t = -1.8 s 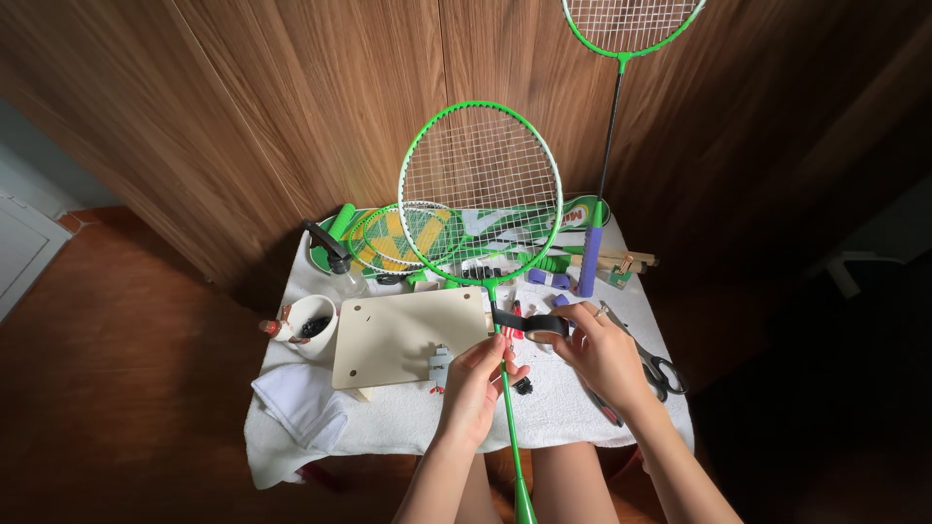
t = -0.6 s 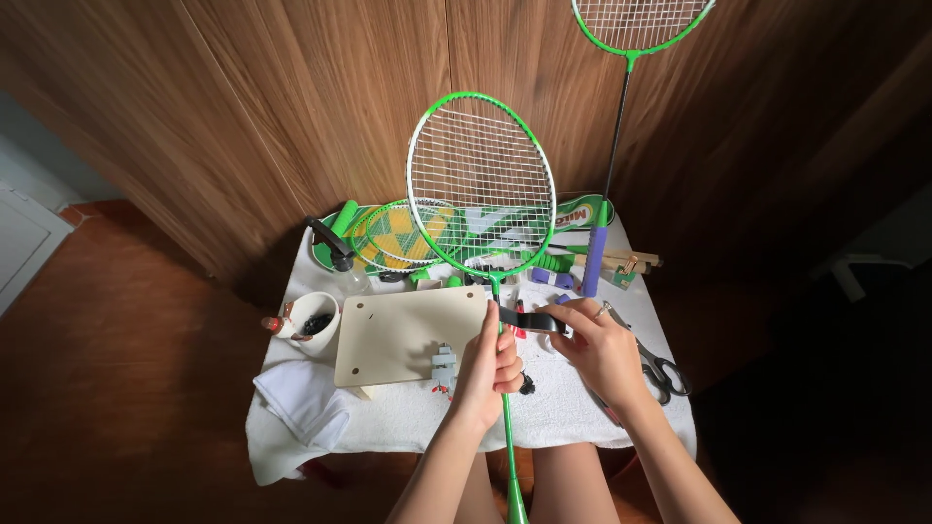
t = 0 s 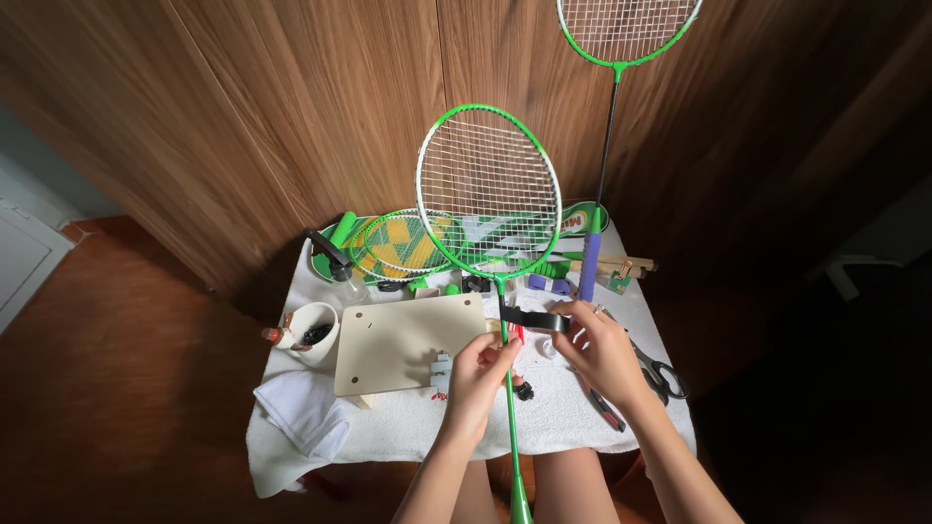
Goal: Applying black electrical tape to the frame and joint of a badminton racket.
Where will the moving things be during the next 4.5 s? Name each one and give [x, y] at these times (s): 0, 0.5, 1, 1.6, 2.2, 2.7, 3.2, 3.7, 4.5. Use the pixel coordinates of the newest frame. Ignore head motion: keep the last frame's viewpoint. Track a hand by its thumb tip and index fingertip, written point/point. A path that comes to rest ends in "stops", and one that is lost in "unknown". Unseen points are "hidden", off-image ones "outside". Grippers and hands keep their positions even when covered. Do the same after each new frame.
green and white badminton racket: [499, 281] [505, 266] [494, 283] [498, 291] [504, 263] [504, 278] [490, 298] [483, 306] [483, 282]
black electrical tape roll: [550, 322] [542, 304] [531, 325] [537, 351] [560, 321] [554, 331] [557, 356] [558, 381] [572, 347]
left hand: [517, 342]/[523, 345] [505, 323]/[520, 330] [494, 329]/[510, 349] [494, 339]/[511, 359] [511, 328]/[518, 329] [499, 338]/[519, 344] [487, 351]/[501, 366] [480, 359]/[495, 377] [488, 341]/[497, 352]
right hand: [553, 336]/[553, 315] [551, 320]/[543, 293] [538, 339]/[533, 312] [542, 360]/[546, 339] [563, 333]/[564, 320] [560, 342]/[563, 325] [545, 368]/[549, 352] [558, 391]/[563, 366] [567, 364]/[577, 351]

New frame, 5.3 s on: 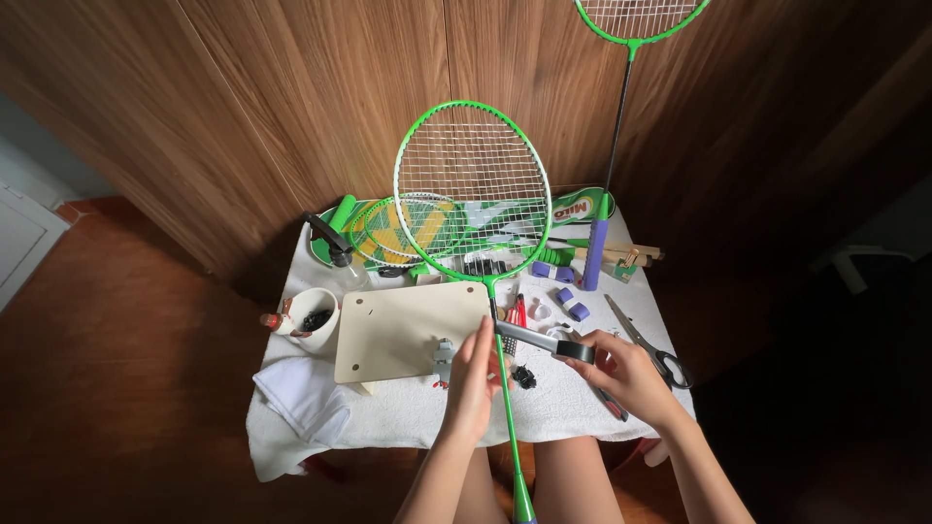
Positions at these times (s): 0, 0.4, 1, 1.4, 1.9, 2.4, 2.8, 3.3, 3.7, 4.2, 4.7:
green and white badminton racket: [489, 282] [492, 281] [489, 283] [490, 280] [489, 285] [497, 281] [502, 268] [505, 282] [505, 265] [503, 286] [496, 289]
black electrical tape roll: [575, 351] [576, 350] [577, 346] [578, 341] [576, 345] [580, 339] [579, 332] [580, 342] [576, 331] [569, 345] [564, 351]
left hand: [485, 326]/[502, 343] [499, 330]/[508, 352] [517, 347]/[514, 355] [505, 341]/[515, 347] [498, 326]/[512, 351] [520, 351]/[517, 352] [513, 342]/[521, 348] [517, 353]/[523, 356] [510, 341]/[522, 347] [506, 347]/[520, 354] [505, 358]/[516, 366]
right hand: [572, 369]/[573, 353] [575, 370]/[578, 353] [576, 363]/[577, 354] [577, 357]/[577, 345] [579, 362]/[575, 346] [581, 354]/[583, 347] [582, 350]/[582, 336] [582, 358]/[580, 349] [581, 350]/[580, 334] [569, 360]/[569, 342] [558, 368]/[571, 343]

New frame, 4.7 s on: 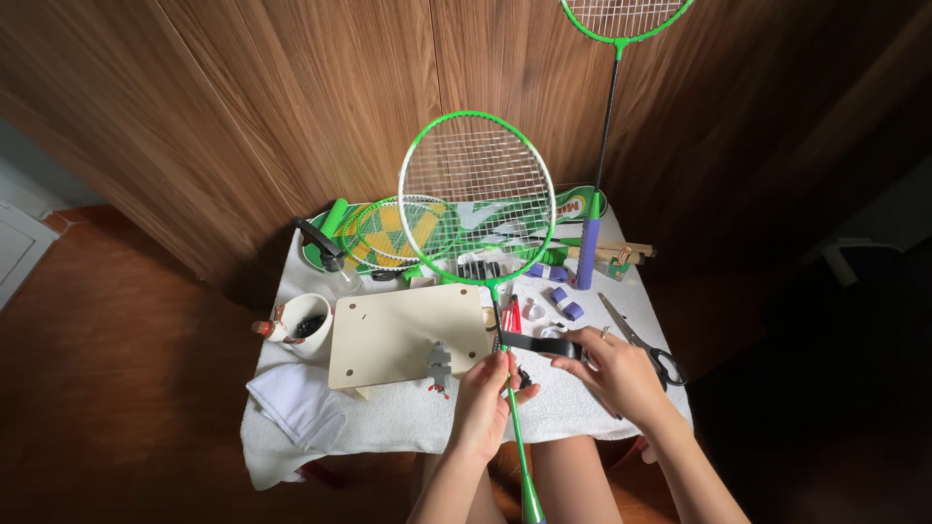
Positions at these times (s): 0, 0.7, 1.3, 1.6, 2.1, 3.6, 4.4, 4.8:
green and white badminton racket: [492, 287] [485, 266] [493, 275] [492, 270] [494, 275] [511, 276] [503, 266] [500, 273]
black electrical tape roll: [561, 348] [577, 338] [580, 349] [572, 347] [573, 355] [578, 357] [568, 344] [577, 343]
left hand: [502, 356]/[513, 364] [494, 335]/[509, 339] [506, 343]/[514, 348] [497, 338]/[512, 348] [500, 331]/[514, 359] [530, 371]/[529, 368] [507, 348]/[521, 353] [500, 352]/[515, 359]
right hand: [556, 366]/[568, 340] [567, 356]/[582, 347] [573, 368]/[583, 359] [567, 366]/[576, 356] [567, 371]/[574, 358] [570, 370]/[578, 363] [559, 359]/[570, 352] [567, 361]/[575, 350]

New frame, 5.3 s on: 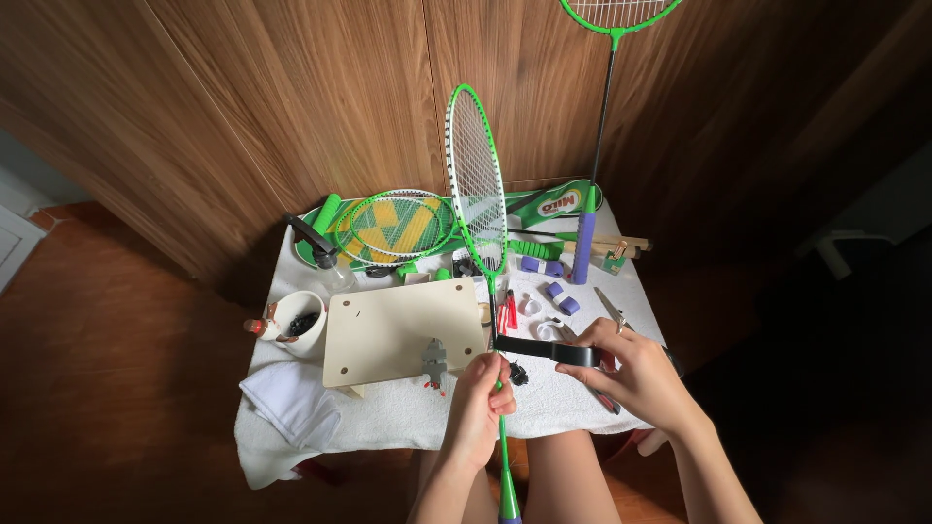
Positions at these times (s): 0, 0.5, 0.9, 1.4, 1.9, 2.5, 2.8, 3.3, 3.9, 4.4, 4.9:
green and white badminton racket: [489, 278] [491, 273] [497, 278] [479, 270] [466, 264] [476, 280] [477, 282] [481, 270] [483, 245] stops
black electrical tape roll: [578, 355] [583, 354] [580, 349] [566, 356] [571, 359] [573, 369] [573, 371] [577, 351] [570, 338] stops
right hand: [567, 376]/[577, 352] [569, 377]/[578, 354] [568, 370]/[580, 351] [555, 373]/[572, 359] [562, 378]/[575, 368] [564, 386]/[574, 370] [563, 388]/[575, 367] [567, 369]/[583, 364] [563, 352]/[577, 351] stops

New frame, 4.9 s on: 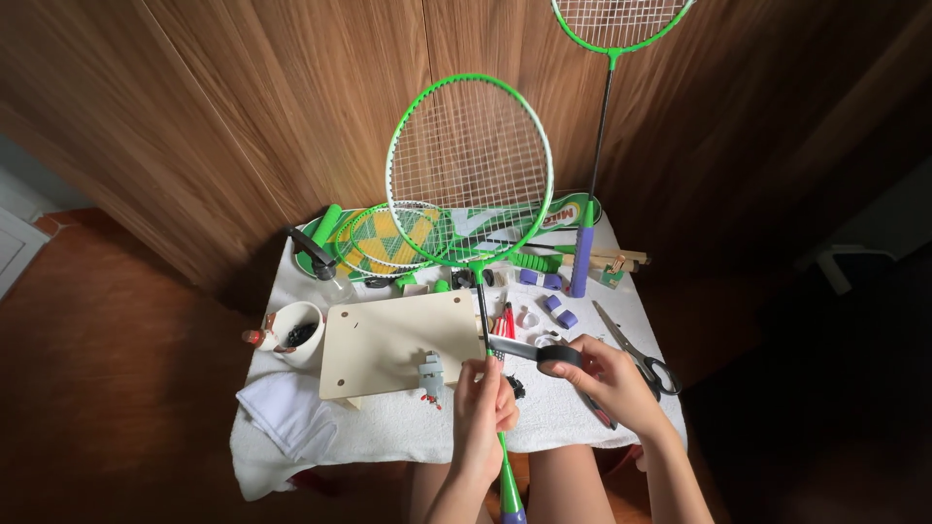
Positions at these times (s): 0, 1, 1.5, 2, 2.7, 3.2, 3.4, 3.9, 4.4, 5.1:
green and white badminton racket: [478, 268] [471, 276] [482, 268] [483, 258] [485, 276] [492, 263] [496, 276] [498, 277] [492, 261] [483, 273]
black electrical tape roll: [559, 358] [549, 359] [555, 354] [550, 356] [552, 372] [554, 358] [557, 369] [555, 371] [565, 375] [565, 384]
left hand: [491, 359]/[498, 373] [476, 360]/[494, 365] [495, 356]/[506, 365] [488, 354]/[508, 371] [502, 371]/[507, 381] [497, 361]/[515, 370] [495, 371]/[518, 382] [507, 382]/[517, 396] [492, 369]/[511, 390] [488, 380]/[508, 396]
right hand: [554, 369]/[560, 367] [543, 372]/[550, 366] [549, 369]/[556, 364] [548, 372]/[555, 366] [547, 386]/[555, 383] [552, 375]/[559, 368] [550, 383]/[559, 378] [548, 386]/[547, 373] [547, 391]/[558, 373] [555, 402]/[558, 397]

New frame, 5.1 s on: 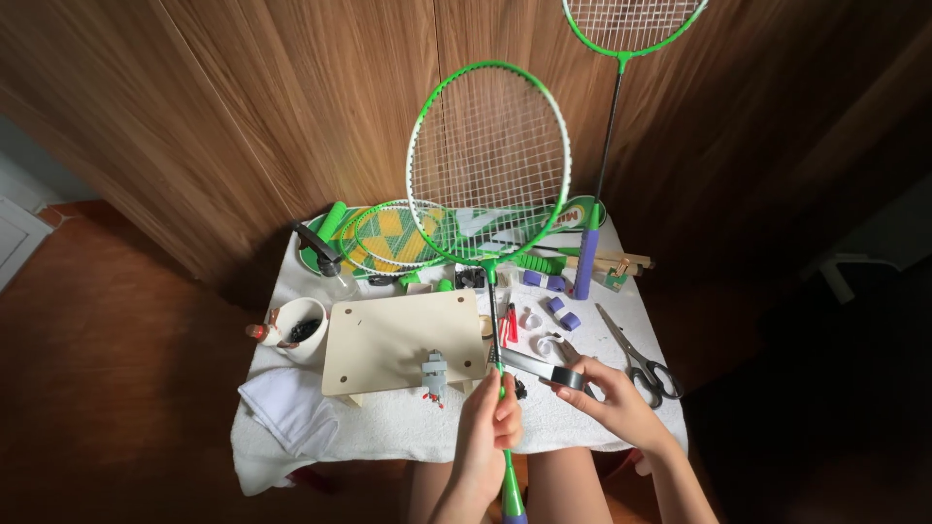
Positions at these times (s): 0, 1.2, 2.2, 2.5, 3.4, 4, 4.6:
black electrical tape roll: [569, 378] [562, 380] [558, 366] [549, 379] [567, 377] [567, 378] [574, 391]
left hand: [492, 373]/[513, 389] [495, 357]/[511, 393] [496, 370]/[514, 385] [486, 368]/[507, 382] [486, 364]/[501, 382] [488, 351]/[505, 382] [515, 396]/[520, 409]
right hand: [558, 396]/[562, 392] [558, 397]/[560, 387] [557, 387]/[564, 367] [547, 397]/[552, 372] [561, 394]/[565, 385] [562, 396]/[567, 386] [570, 409]/[576, 401]

